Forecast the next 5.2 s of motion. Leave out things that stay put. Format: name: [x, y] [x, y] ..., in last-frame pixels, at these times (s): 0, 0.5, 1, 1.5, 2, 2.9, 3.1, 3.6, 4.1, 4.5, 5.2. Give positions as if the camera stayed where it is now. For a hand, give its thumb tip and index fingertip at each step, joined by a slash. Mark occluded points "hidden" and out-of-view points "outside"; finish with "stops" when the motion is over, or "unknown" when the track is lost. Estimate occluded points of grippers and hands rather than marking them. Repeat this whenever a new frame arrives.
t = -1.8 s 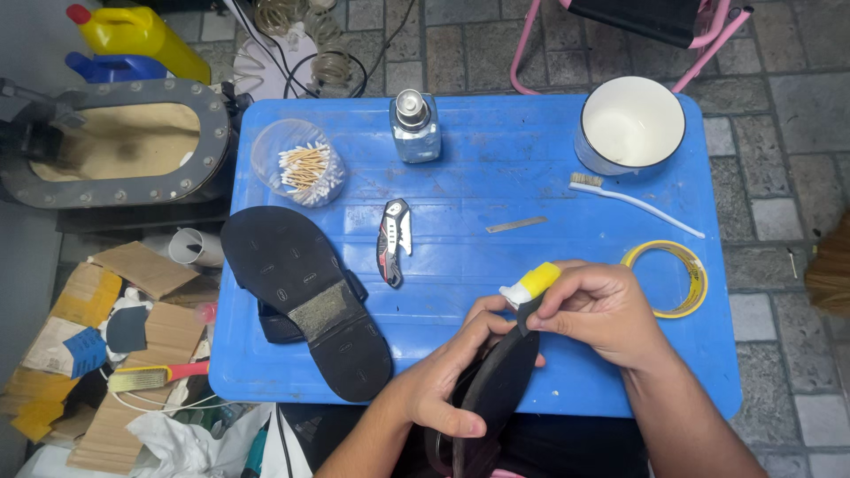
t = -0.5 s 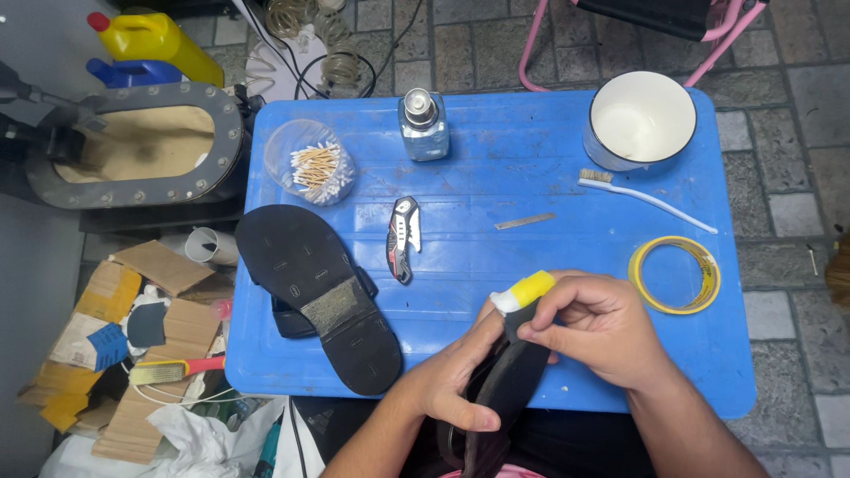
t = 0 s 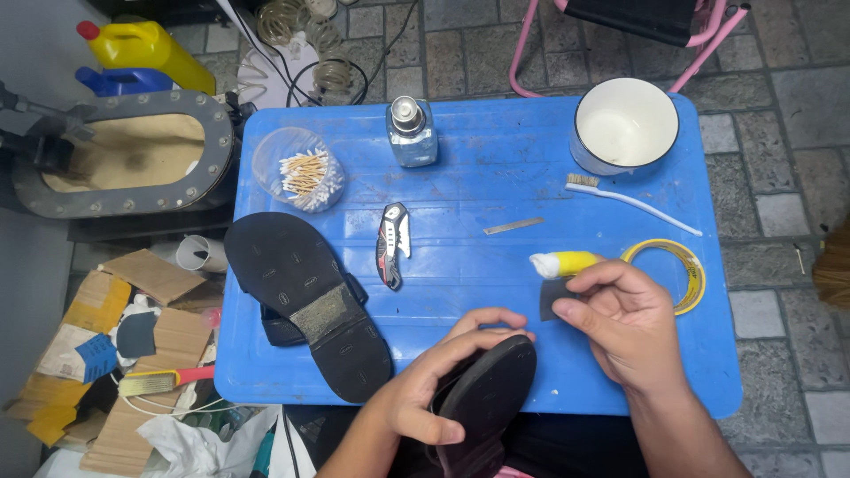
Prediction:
black leather sandal: [481, 402] [454, 425] [446, 444] [452, 434] [437, 437] [411, 425] [421, 424] [451, 430] [451, 434] [452, 436] [463, 417]
small dark sandpaper piece: [554, 297] [525, 363] [520, 398] [481, 412] [478, 415] [458, 408] [474, 405] [531, 403] [528, 427] [523, 421] [539, 386]
left hand: [451, 434]/[509, 342] [426, 436]/[485, 386] [461, 452]/[467, 418] [473, 463]/[468, 424] [450, 463]/[449, 433] [428, 446]/[432, 412] [436, 442]/[437, 405] [466, 453]/[470, 419] [472, 456]/[472, 421] [479, 458]/[482, 425] [466, 439]/[430, 388]
right hand: [566, 309]/[574, 286] [528, 376]/[530, 358] [525, 408]/[519, 401] [486, 431]/[492, 430] [467, 431]/[491, 430] [445, 422]/[464, 423] [458, 416]/[478, 415] [518, 410]/[521, 396] [507, 434]/[516, 425] [504, 436]/[513, 425] [524, 395]/[523, 377]

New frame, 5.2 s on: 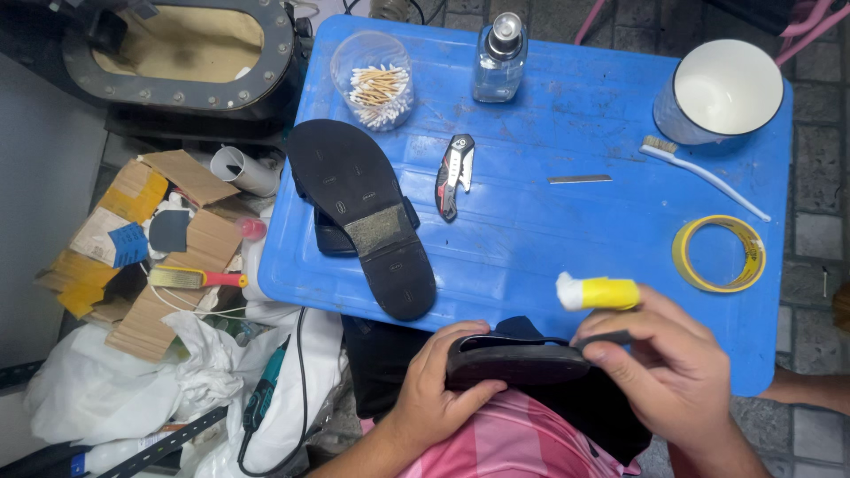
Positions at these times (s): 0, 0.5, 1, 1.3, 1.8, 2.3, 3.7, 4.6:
black leather sandal: [511, 361] [528, 294] [534, 298] [536, 292] [553, 254] [527, 268] [522, 251] [533, 261]
small dark sandpaper piece: [604, 341] [597, 249] hidden hidden hidden hidden [616, 206] hidden
left hand: [509, 383]/[481, 327] [520, 339]/[508, 292] [532, 344]/[514, 278] [530, 341]/[512, 277] [534, 299]/[540, 246] [504, 317]/[486, 292] [500, 306]/[492, 279] [496, 321]/[488, 294]
right hand: [586, 348]/[587, 331] [608, 255]/[611, 241] [576, 290]/[580, 269] [568, 298]/[569, 272] [602, 252]/[618, 227] [608, 242]/[613, 215] [585, 237]/[589, 210] [604, 250]/[612, 225]

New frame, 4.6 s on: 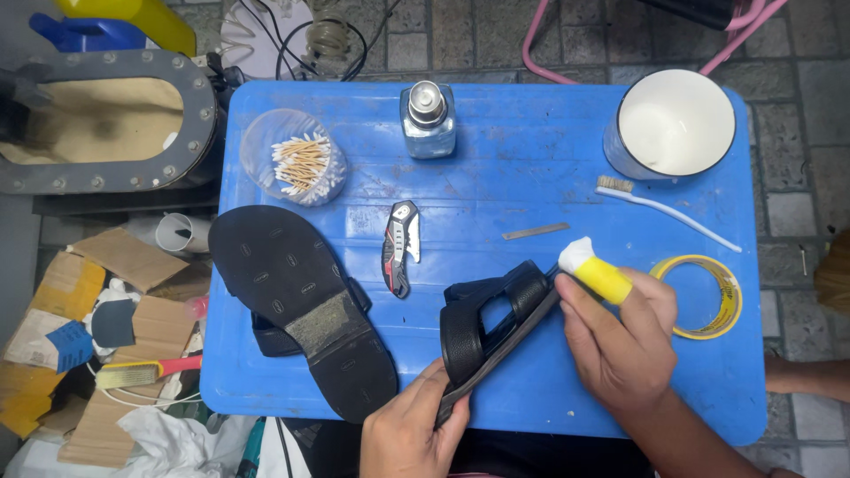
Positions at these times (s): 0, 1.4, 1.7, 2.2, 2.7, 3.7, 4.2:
small dark sandpaper piece: hidden hidden hidden [621, 287] [582, 300] [563, 314] [553, 322]
left hand: [464, 398]/[451, 370] [467, 402]/[450, 372] [467, 406]/[451, 373] [468, 404]/[449, 379] [467, 409]/[474, 330] [467, 400]/[466, 327] [466, 400]/[465, 324]
right hand: [562, 313]/[564, 292] [563, 320]/[563, 299] [550, 336]/[550, 321] [599, 311]/[597, 295] [566, 330]/[584, 301] [531, 343]/[516, 340] [547, 334]/[525, 316]

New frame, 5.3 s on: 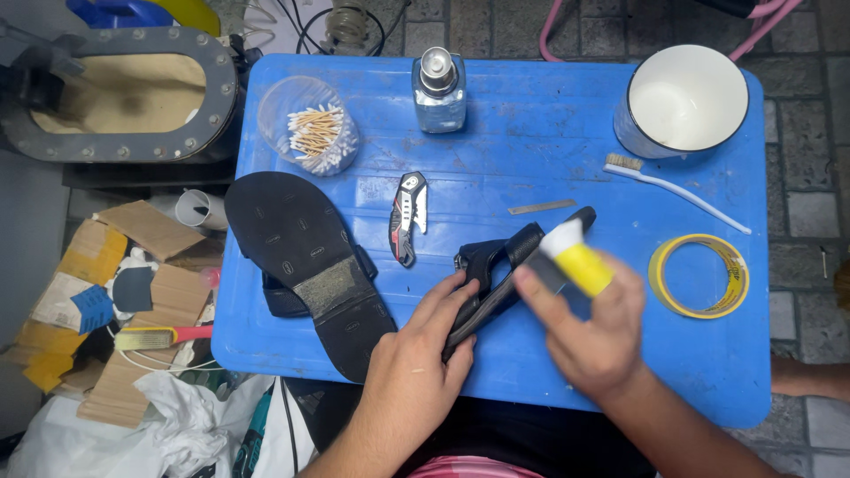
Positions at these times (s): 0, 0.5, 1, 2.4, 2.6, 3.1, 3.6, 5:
black leather sandal: [502, 275] [497, 275] [494, 275] [525, 286] [526, 283] [527, 283] [522, 279] [515, 279]
small dark sandpaper piece: [545, 271] [548, 256] [542, 256] [644, 209] [639, 214] [641, 241] [637, 224] hidden
left hand: [471, 345]/[470, 285] [469, 346]/[467, 284] [467, 343]/[467, 281] [466, 365]/[485, 293] [470, 368]/[490, 287] [471, 361]/[490, 281] [468, 359]/[485, 282] [464, 354]/[479, 282]
right hand: [552, 294]/[518, 272] [539, 302]/[516, 280] [553, 293]/[518, 273] [646, 230]/[644, 212] [637, 236]/[632, 214] [627, 263]/[620, 231] [636, 264]/[613, 231] [611, 268]/[604, 238]

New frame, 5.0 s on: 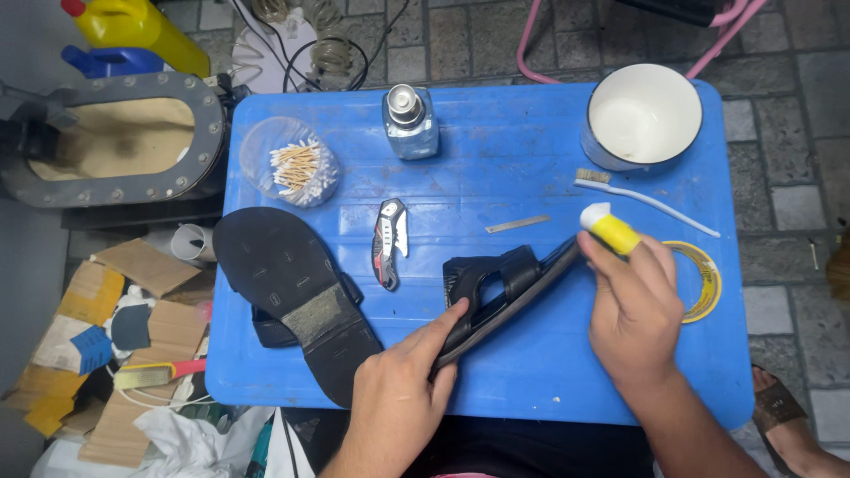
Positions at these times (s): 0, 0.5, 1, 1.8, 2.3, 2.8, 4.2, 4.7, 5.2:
black leather sandal: [497, 295] [502, 292] [506, 287] [511, 278] [509, 288] [516, 288] stops
small dark sandpaper piece: hidden hidden hidden hidden hidden hidden hidden [645, 236] [690, 239]
left hand: [452, 370]/[462, 300] [455, 365]/[468, 296] [457, 359]/[466, 296] [535, 326]/[553, 244] [471, 354]/[486, 282] [479, 350]/[492, 273] [473, 346]/[482, 271] [478, 347]/[486, 264] [482, 346]/[487, 265]
right hand: [587, 280]/[576, 253] [595, 272]/[574, 243] [597, 259]/[595, 232] [564, 278]/[563, 251] [593, 268]/[590, 239] [604, 269]/[599, 238] [622, 245]/[617, 219] [657, 241]/[648, 221] [710, 241]/[699, 224]

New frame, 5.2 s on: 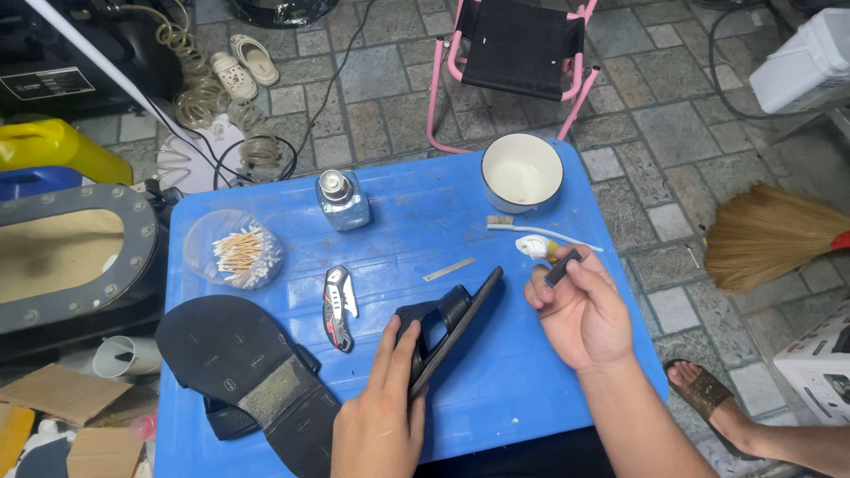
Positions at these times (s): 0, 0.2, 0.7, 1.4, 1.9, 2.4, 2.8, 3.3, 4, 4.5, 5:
black leather sandal: [442, 329] [441, 328] [444, 325] [440, 323] [439, 331] [439, 332] [432, 324] [429, 319] [420, 318] [407, 319] [407, 318]
small dark sandpaper piece: [562, 266] [563, 275] [501, 263] hidden hidden hidden hidden hidden hidden [456, 302] [434, 320]
left hand: [421, 395]/[412, 317] [420, 393]/[410, 317] [420, 390]/[411, 313] [422, 390]/[407, 312] [421, 391]/[410, 315] [417, 390]/[406, 312] [419, 387]/[404, 311] [415, 383]/[400, 313] [408, 378]/[388, 309] [404, 375]/[382, 312] [400, 381]/[377, 313]
right hand: [576, 264]/[565, 253] [563, 275]/[560, 259] [512, 278]/[505, 254] [500, 285]/[494, 258] [498, 288]/[494, 262] [496, 282]/[490, 258] [495, 283]/[491, 259] [481, 286]/[474, 263] [472, 272]/[464, 247] [442, 327]/[428, 299] [439, 331]/[426, 309]

